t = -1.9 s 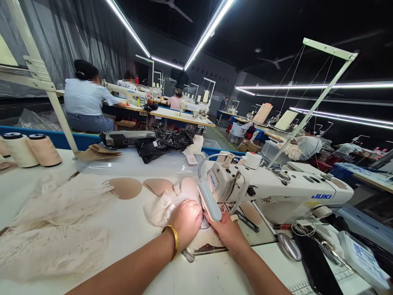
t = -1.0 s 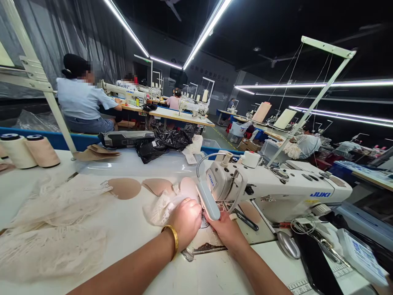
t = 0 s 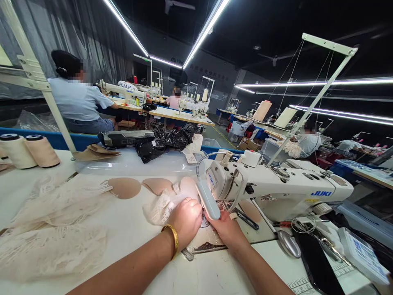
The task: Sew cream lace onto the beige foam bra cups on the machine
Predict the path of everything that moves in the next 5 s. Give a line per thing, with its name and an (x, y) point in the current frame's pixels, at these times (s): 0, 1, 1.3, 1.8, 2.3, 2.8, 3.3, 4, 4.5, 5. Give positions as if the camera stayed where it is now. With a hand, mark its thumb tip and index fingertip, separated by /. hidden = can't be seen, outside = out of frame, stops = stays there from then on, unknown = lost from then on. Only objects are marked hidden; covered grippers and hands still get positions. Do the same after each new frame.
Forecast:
cream lace piece with sheer cup lining: (161, 209) (161, 209) (161, 209) (161, 209) (160, 209) (161, 209) (161, 208) (155, 208) (153, 208) (177, 212)
left hand: (199, 212)/(199, 219) (198, 212)/(199, 220) (198, 212)/(199, 220) (197, 212)/(199, 219) (199, 211)/(200, 218) (198, 211)/(199, 220) (199, 211)/(200, 221) (189, 213)/(191, 218) (190, 220)/(194, 218) (174, 221)/(176, 224)
right hand: (205, 211)/(207, 218) (206, 215)/(205, 214) (207, 215)/(205, 215) (207, 214)/(205, 216) (208, 215)/(205, 215) (208, 213)/(205, 216) (208, 214)/(207, 218) (226, 231)/(221, 234) (235, 236)/(232, 243) (219, 235)/(215, 242)

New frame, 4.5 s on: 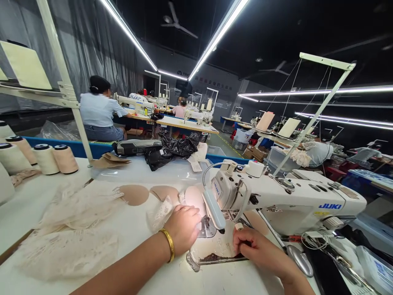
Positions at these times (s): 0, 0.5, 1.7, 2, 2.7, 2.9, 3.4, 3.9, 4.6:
cream lace piece with sheer cup lining: (161, 215) (183, 220) (188, 247) (185, 247) (187, 250) (186, 257) (195, 258) (196, 258) (202, 250)
left hand: (196, 229)/(200, 227) (181, 229)/(182, 232) (186, 223)/(195, 222) (181, 221)/(185, 223) (189, 233)/(189, 238) (186, 235)/(185, 244) (196, 243)/(199, 244) (198, 242)/(206, 242) (202, 236)/(207, 239)
right hand: (241, 248)/(239, 255) (225, 246)/(221, 253) (207, 242)/(207, 251) (208, 245)/(200, 242) (212, 251)/(200, 256) (213, 250)/(202, 256) (216, 250)/(205, 250) (218, 252)/(208, 256) (218, 241)/(210, 245)

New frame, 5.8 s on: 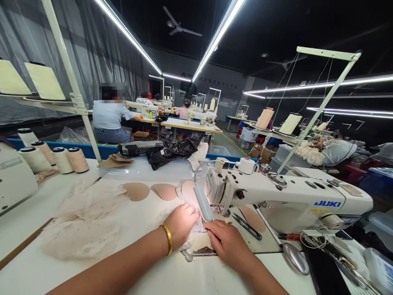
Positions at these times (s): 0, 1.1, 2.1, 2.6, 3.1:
cream lace piece with sheer cup lining: (198, 225) outside outside outside outside
black thread snips: (248, 228) outside (221, 257) stops
left hand: (190, 223)/(195, 223) (122, 291)/(136, 288) outside/(149, 293) (131, 283)/(147, 264) outside/(159, 268)
right hand: (211, 231)/(203, 232) outside (163, 285)/(170, 255) outside/(171, 283) outside/(191, 253)

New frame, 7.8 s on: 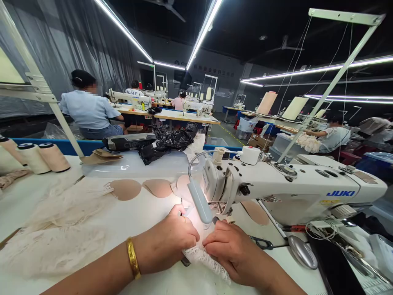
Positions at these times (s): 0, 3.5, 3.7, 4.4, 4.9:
cream lace piece with sheer cup lining: (200, 248) (204, 237) stops
right hand: (216, 248)/(209, 259) (222, 232)/(206, 229) (224, 227)/(209, 222) (224, 221)/(212, 218) (222, 237)/(211, 242)

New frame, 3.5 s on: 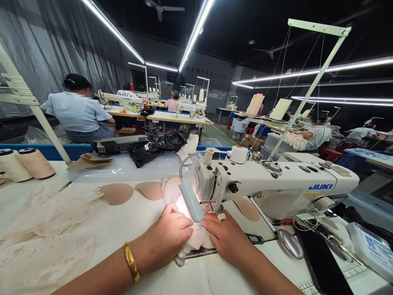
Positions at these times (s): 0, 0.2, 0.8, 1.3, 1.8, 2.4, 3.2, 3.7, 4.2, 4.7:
cream lace piece with sheer cup lining: (198, 238) (199, 238) (200, 237) (199, 237) (195, 237) (179, 227) (160, 216) (159, 221) hidden outside
beige foam bra cup: (173, 190) (173, 190) (173, 190) (173, 190) (173, 190) (175, 196) (180, 200) (174, 204) hidden hidden
right hand: (215, 231)/(199, 229) (217, 226)/(203, 222) (217, 220)/(205, 218) (215, 236)/(204, 242) (212, 235)/(198, 235) (210, 230)/(199, 231) (210, 228)/(202, 232) (208, 235)/(200, 231) outside outside

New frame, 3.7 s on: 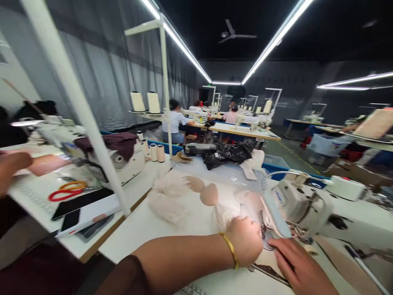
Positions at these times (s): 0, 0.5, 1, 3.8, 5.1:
cream lace piece with sheer cup lining: (227, 215) outside outside hidden hidden
cream lace piece: (171, 185) (171, 185) (171, 185) (162, 180) (182, 256)
left hand: (256, 249)/(252, 246) outside outside (183, 216)/(189, 217) (201, 241)/(204, 251)
right hand: (279, 254)/(269, 245) outside outside (192, 272)/(199, 241) (342, 291)/(332, 290)

